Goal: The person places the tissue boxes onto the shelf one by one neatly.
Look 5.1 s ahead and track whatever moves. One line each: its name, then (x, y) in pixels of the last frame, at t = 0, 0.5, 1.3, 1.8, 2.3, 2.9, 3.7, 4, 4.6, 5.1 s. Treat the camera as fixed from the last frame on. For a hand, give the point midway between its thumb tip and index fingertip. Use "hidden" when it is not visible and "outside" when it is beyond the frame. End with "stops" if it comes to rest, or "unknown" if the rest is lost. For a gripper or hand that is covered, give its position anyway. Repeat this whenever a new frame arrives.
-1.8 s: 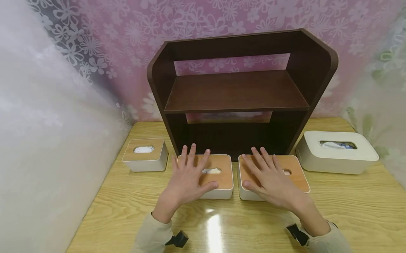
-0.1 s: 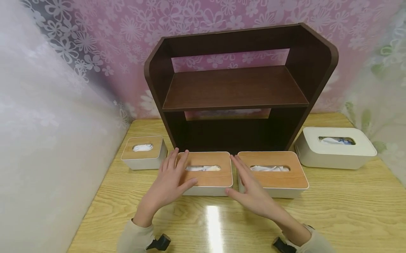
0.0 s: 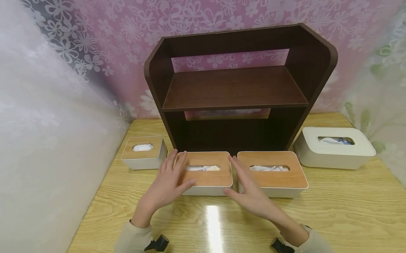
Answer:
medium white tissue box with wooden lid: (203, 172) (203, 172) (204, 172) (203, 173) (203, 164) (202, 158) (202, 153) (201, 152) (203, 149) (204, 144)
left hand: (195, 166) (192, 168) (187, 170) (186, 170) (187, 161) (186, 155) (188, 154) (188, 156) stops
right hand: (229, 171) (229, 173) (230, 175) (229, 175) (229, 167) (226, 160) (227, 160) (227, 169) (228, 164) (228, 157)

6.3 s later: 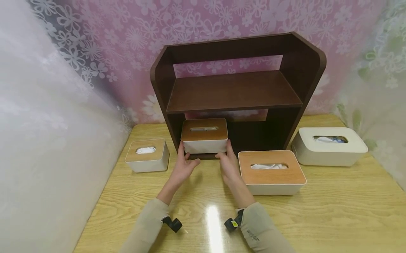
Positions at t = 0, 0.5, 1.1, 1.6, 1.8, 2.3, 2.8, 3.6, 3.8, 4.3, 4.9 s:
left hand: (194, 149) (194, 147) (195, 148) (204, 150) (209, 150) (218, 154) (228, 158) (239, 171) (240, 174) (248, 178) (247, 175)
right hand: (227, 146) (227, 144) (225, 147) (227, 150) (231, 151) (249, 152) (273, 155) (298, 159) (299, 165) (299, 169) (295, 165)

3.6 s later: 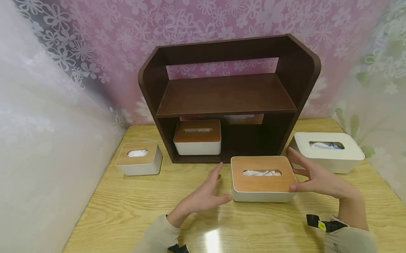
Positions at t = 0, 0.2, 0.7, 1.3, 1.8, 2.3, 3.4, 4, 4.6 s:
large white tissue box with wooden lid: (263, 179) (263, 179) (264, 178) (262, 173) (257, 166) (254, 163) (253, 161) (253, 154) (252, 148)
left hand: (231, 177) (233, 179) (240, 184) (239, 181) (235, 175) (232, 171) (231, 174) (232, 171) (233, 164)
right hand: (292, 165) (293, 172) (293, 175) (289, 171) (282, 165) (280, 164) (280, 165) (280, 157) (280, 156)

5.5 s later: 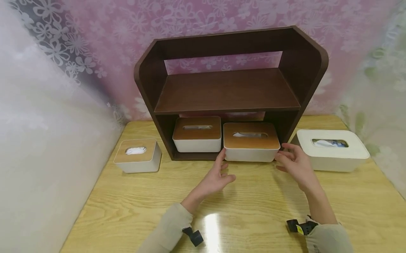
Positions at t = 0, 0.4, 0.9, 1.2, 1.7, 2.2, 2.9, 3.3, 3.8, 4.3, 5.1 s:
left hand: (233, 160) (235, 157) (236, 155) (236, 154) (236, 154) (235, 158) (234, 160) (232, 159) (216, 162) (193, 168) (151, 157)
right hand: (283, 148) (280, 147) (274, 147) (274, 146) (270, 147) (269, 149) (268, 151) (266, 152) (258, 156) (239, 163) (200, 170)

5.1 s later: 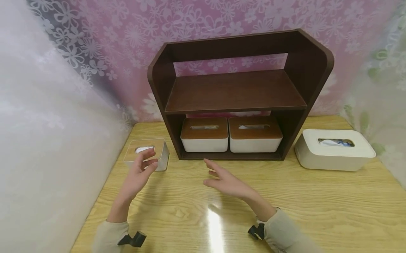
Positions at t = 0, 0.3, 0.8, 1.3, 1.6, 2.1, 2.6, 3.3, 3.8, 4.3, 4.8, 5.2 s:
small white tissue box with bamboo lid: (147, 154) (147, 154) (147, 154) (147, 154) (147, 154) (147, 154) (147, 154) (146, 154) (145, 155) (147, 159) (150, 161) (155, 162)
left hand: (160, 156) (147, 153) (130, 153) (128, 154) (132, 153) (137, 151) (137, 151) (135, 153) (135, 156) (138, 163) (138, 167) (144, 168)
right hand: (208, 168) (193, 167) (179, 164) (170, 159) (171, 156) (169, 154) (167, 156) (164, 161) (166, 162) (169, 167) (173, 172) (179, 175)

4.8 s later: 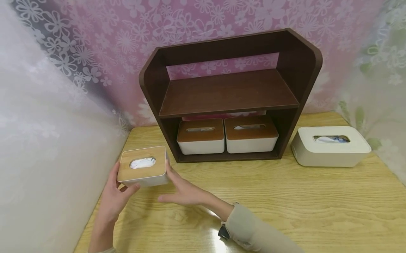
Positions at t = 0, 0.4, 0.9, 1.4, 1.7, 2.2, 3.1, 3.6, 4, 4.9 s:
small white tissue box with bamboo lid: (144, 166) (149, 167) (154, 169) (163, 164) (166, 161) (168, 150) (176, 133) (179, 123) (183, 116) (183, 106)
left hand: (133, 172) (139, 173) (143, 174) (151, 172) (152, 170) (152, 162) (156, 145) (160, 135) (163, 128) (166, 114)
right hand: (167, 176) (173, 179) (180, 182) (190, 177) (194, 174) (200, 166) (209, 149) (211, 138) (214, 128) (215, 110)

